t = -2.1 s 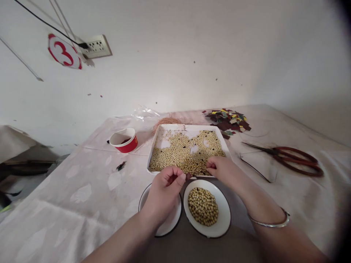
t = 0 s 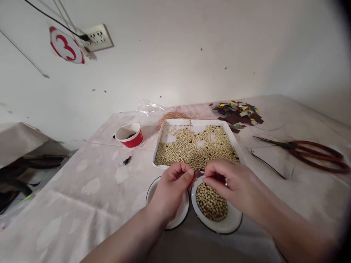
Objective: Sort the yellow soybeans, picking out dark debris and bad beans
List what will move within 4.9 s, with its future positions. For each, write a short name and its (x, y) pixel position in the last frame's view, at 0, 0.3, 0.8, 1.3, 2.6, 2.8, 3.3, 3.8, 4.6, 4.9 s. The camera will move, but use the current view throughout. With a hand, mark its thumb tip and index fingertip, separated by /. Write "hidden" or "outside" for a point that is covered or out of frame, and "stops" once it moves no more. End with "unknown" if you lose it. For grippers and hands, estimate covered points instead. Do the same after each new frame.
right hand: (205, 177)/(209, 182) (197, 176)/(203, 185) (199, 175)/(204, 185) (212, 166)/(211, 169) (216, 163)/(216, 162) (216, 164)/(215, 163) (210, 160)/(212, 165) (199, 173)/(197, 176) stops

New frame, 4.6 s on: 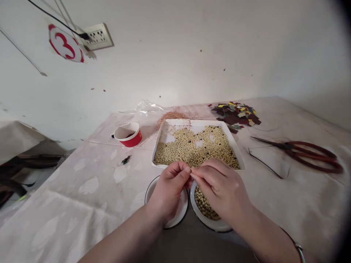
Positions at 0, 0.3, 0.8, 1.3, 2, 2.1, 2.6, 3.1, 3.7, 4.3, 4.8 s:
right hand: (197, 171)/(194, 176) (198, 172)/(194, 176) (196, 172)/(197, 177) (198, 172)/(197, 177) (199, 170)/(199, 176) (198, 170)/(198, 176) (195, 175)/(196, 180) (216, 161)/(216, 162) (213, 155)/(215, 158) (196, 173)/(195, 177) (197, 172)/(196, 175)

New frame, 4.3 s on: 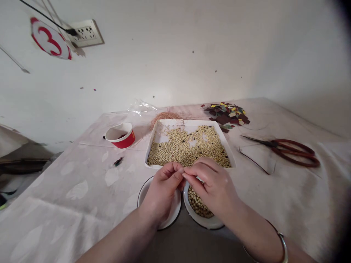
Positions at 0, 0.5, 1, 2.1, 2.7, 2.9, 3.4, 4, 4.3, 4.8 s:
right hand: (188, 172)/(188, 176) (189, 171)/(189, 174) (192, 177)/(194, 181) (205, 154)/(205, 156) (189, 171)/(190, 177) (189, 171)/(191, 178) (188, 172)/(190, 176) (206, 160)/(205, 158) (206, 162)/(205, 163) (196, 162)/(196, 163)

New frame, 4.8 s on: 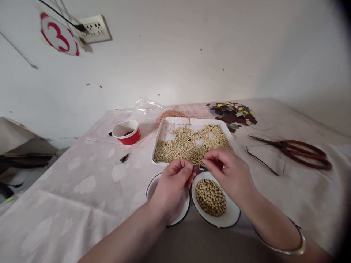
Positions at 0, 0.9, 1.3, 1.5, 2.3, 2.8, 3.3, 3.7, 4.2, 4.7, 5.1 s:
right hand: (205, 160)/(205, 160) (197, 170)/(200, 175) (200, 168)/(202, 173) (204, 173)/(207, 179) (213, 163)/(212, 166) (202, 167)/(202, 172) (199, 170)/(199, 176) (199, 171)/(198, 176) (213, 156)/(213, 158) (212, 164)/(211, 163) (211, 162)/(211, 164)

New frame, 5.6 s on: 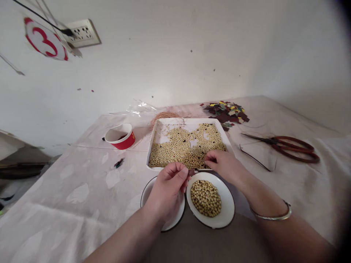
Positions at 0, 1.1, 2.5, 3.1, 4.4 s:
right hand: (207, 161)/(206, 164) (189, 176)/(189, 179) (193, 169)/(190, 170) (191, 171)/(192, 175) (195, 168)/(199, 174)

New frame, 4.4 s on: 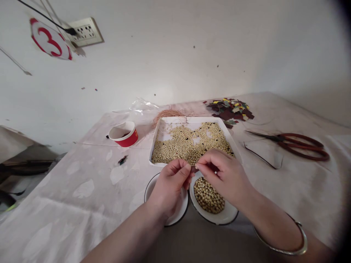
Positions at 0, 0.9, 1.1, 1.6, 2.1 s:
right hand: (198, 164)/(202, 170) (215, 161)/(215, 164) (214, 159)/(215, 163) (213, 158)/(213, 161) (195, 170)/(193, 173)

